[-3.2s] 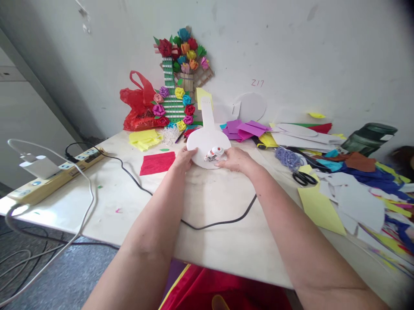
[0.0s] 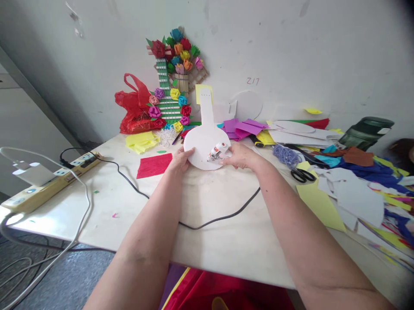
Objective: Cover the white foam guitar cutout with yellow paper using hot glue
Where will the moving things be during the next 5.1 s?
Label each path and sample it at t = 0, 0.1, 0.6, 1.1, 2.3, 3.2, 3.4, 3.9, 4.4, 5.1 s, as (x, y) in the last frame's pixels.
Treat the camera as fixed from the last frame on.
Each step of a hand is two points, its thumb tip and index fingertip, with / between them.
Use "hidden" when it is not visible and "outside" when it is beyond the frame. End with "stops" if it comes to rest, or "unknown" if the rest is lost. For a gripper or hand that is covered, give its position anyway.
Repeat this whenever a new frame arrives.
white hot glue gun: (219, 151) (219, 151) (219, 151) (218, 151) (228, 145) (226, 149) stops
right hand: (220, 164)/(224, 160) (221, 164)/(224, 160) (220, 164)/(223, 158) (220, 164)/(222, 157) (230, 159)/(232, 154) (228, 163)/(230, 157) stops

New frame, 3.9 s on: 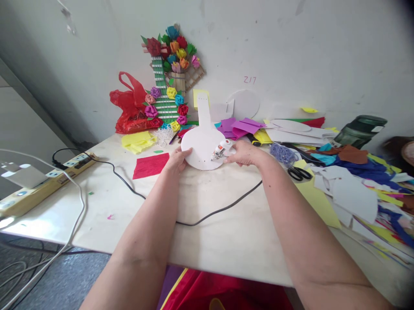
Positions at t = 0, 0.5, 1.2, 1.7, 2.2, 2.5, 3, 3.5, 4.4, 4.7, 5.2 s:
right hand: (225, 162)/(226, 156) (224, 163)/(228, 159) (224, 164)/(228, 159) (224, 164)/(226, 158) (224, 165)/(228, 162) (223, 165)/(227, 160) (231, 159)/(233, 154) (232, 161)/(235, 157) (231, 162)/(233, 157) stops

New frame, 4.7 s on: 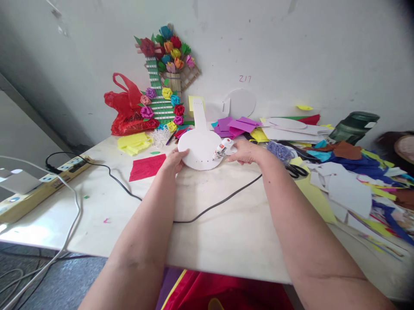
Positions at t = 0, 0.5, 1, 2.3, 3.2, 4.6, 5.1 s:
white foam guitar cutout with yellow paper: (201, 141) (201, 141) (201, 141) (198, 133) (199, 133) (199, 136) (199, 137)
white hot glue gun: (225, 146) (225, 147) (224, 148) (236, 131) (230, 142) (212, 152) (209, 153)
right hand: (228, 161)/(228, 155) (227, 162)/(227, 156) (227, 163)/(230, 159) (233, 141)/(236, 139) (226, 153)/(227, 149) (215, 162)/(215, 156) (214, 162)/(213, 157)

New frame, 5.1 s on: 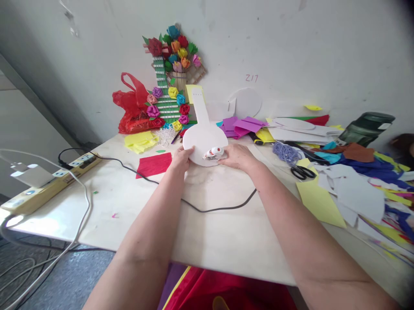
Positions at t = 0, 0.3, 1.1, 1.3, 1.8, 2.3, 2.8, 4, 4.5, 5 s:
white foam guitar cutout with yellow paper: (204, 136) (205, 136) (203, 132) (198, 125) (202, 121) (210, 126) (209, 129) (209, 136) (207, 126) (208, 137)
white hot glue gun: (215, 152) (214, 153) (241, 140) (248, 137) (235, 153) (237, 156) (237, 156) hidden hidden hidden
left hand: (195, 147)/(192, 143) (195, 147)/(192, 143) (193, 145)/(190, 141) (189, 143)/(186, 138) (189, 141)/(187, 135) (193, 142)/(191, 134) (191, 139)/(191, 134) unknown

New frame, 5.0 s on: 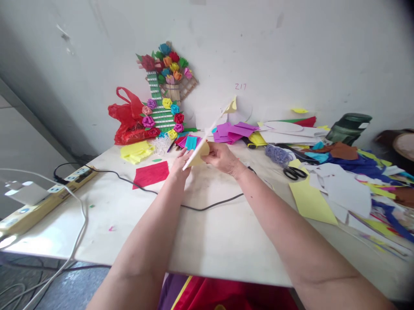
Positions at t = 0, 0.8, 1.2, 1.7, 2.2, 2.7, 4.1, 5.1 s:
white foam guitar cutout with yellow paper: (202, 145) (195, 123) (200, 125) (201, 123) (202, 122) (204, 122) (202, 122) (198, 123)
left hand: (190, 148)/(188, 145) (184, 145)/(187, 144) (192, 150)/(191, 147) (194, 156)/(195, 152) stops
right hand: (202, 158)/(200, 155) (211, 148)/(209, 150) (215, 149)/(214, 149) (214, 149)/(215, 149) (214, 152)/(213, 150) (214, 151)/(213, 149) (217, 148)/(216, 148) (220, 145)/(222, 141)

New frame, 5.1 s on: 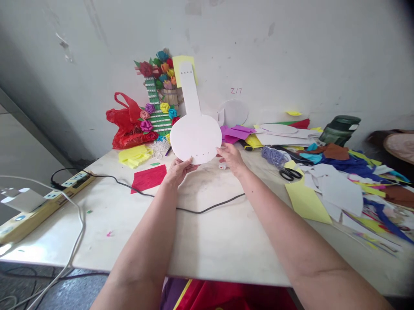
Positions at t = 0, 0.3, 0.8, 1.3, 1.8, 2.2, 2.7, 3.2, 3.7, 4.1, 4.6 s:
white foam guitar cutout with yellow paper: (195, 127) (202, 130) (202, 124) (199, 120) (185, 142) (192, 145) (194, 133) stops
left hand: (193, 159)/(193, 155) (195, 161)/(196, 157) (195, 158)/(193, 153) (186, 149)/(186, 145) (192, 153)/(187, 144) (190, 160)/(188, 149) (202, 157)/(198, 152) (203, 160)/(199, 151) (202, 161)/(196, 152) (203, 160)/(198, 151) (204, 162)/(200, 152)
right hand: (217, 148)/(219, 144) (215, 152)/(215, 151) (215, 149)/(215, 148) (214, 148)/(213, 150) (211, 161)/(205, 151) (218, 147)/(218, 150) (215, 149)/(216, 150) (211, 151)/(216, 147) (218, 147)/(218, 150) stops

